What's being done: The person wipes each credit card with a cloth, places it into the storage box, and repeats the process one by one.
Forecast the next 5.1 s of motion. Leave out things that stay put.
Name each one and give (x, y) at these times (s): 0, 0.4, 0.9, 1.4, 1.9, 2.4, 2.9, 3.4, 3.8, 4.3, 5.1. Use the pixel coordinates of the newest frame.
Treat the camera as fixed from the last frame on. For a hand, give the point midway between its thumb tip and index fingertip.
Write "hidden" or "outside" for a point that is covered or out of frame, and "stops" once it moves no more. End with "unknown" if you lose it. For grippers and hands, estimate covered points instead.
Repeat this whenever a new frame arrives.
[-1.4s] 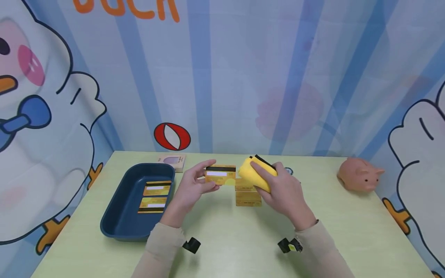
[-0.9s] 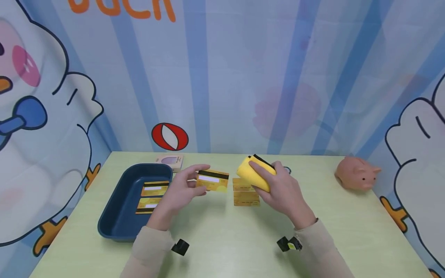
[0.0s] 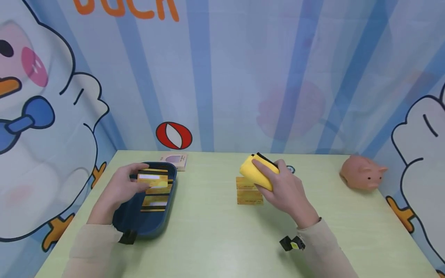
gold credit card: (153, 178) (150, 193) (154, 200) (154, 203) stops
left hand: (156, 172) (151, 186) (154, 190) (154, 190) (153, 190) (157, 184) (200, 169) (237, 184) (242, 190) (240, 191) (239, 194)

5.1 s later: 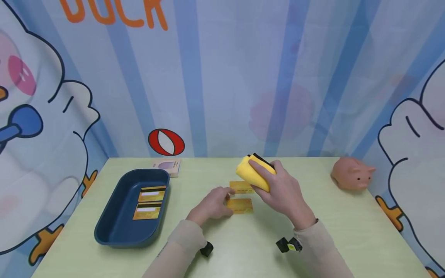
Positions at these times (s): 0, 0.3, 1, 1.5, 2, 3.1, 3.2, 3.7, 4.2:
yellow cloth with black trim: (254, 171) (254, 172) (253, 172) (244, 178) (235, 185) (234, 182) (236, 181) (243, 178) (253, 172)
gold credit card: (240, 206) (240, 206) (235, 205) (232, 194) hidden hidden (215, 178) (218, 178) (218, 174)
left hand: (233, 198) (232, 201) (230, 197) (228, 187) (227, 181) (224, 174) (223, 174) (216, 170) (214, 169)
right hand: (249, 172) (248, 172) (247, 173) (238, 178) (230, 186) (230, 180) (231, 180) (236, 178) (246, 173)

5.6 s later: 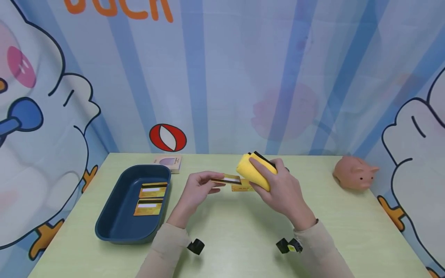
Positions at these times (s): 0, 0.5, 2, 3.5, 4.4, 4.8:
yellow cloth with black trim: (255, 170) (254, 170) (233, 185) (237, 181) (250, 173) (253, 171)
gold credit card: (226, 179) (227, 178) hidden (217, 177) (223, 175) (223, 174)
right hand: (248, 170) (248, 171) (227, 185) (232, 180) (243, 173) (245, 170)

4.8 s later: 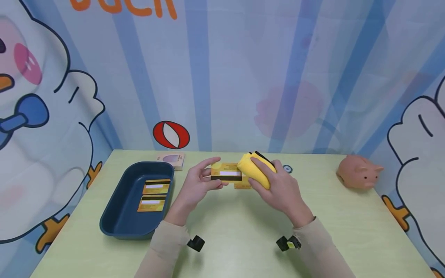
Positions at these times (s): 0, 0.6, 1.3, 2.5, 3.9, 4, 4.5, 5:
yellow cloth with black trim: (256, 169) (259, 167) (257, 168) (257, 168) (258, 168) (258, 168) (261, 166) (264, 165)
gold credit card: (226, 172) (215, 175) (161, 178) (144, 219) (146, 223) stops
left hand: (221, 167) (211, 170) (162, 170) (146, 205) (155, 192) (163, 185) (210, 178) (232, 179)

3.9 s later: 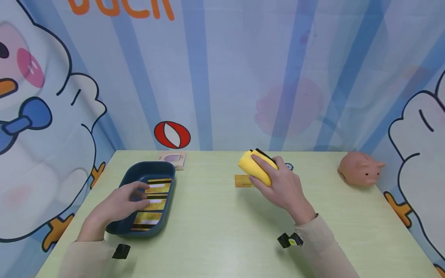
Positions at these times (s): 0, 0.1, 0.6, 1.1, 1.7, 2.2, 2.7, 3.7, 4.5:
yellow cloth with black trim: (257, 166) (257, 166) (261, 164) (263, 163) (264, 162) (264, 162) (263, 162) (260, 165) (241, 180)
left hand: (157, 191) (164, 184) (210, 177) (232, 178) (242, 177) (241, 179) (241, 180) (234, 176) (236, 181)
right hand: (250, 166) (250, 166) (252, 164) (255, 162) (256, 162) (256, 162) (255, 162) (252, 164) (234, 180)

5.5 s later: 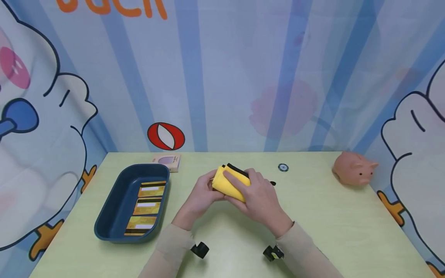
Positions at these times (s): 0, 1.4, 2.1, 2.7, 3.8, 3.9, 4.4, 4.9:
yellow cloth with black trim: (232, 181) (249, 171) (258, 165) (255, 166) (241, 175) (238, 177) (232, 182) (235, 179)
gold credit card: hidden (223, 174) (224, 175) (223, 178) (225, 180) (224, 185) hidden hidden
left hand: (229, 177) (216, 168) (217, 172) (218, 173) (224, 172) (226, 174) (226, 175) (224, 171)
right hand: (225, 182) (242, 170) (249, 165) (248, 166) (235, 175) (232, 177) (226, 183) (229, 179)

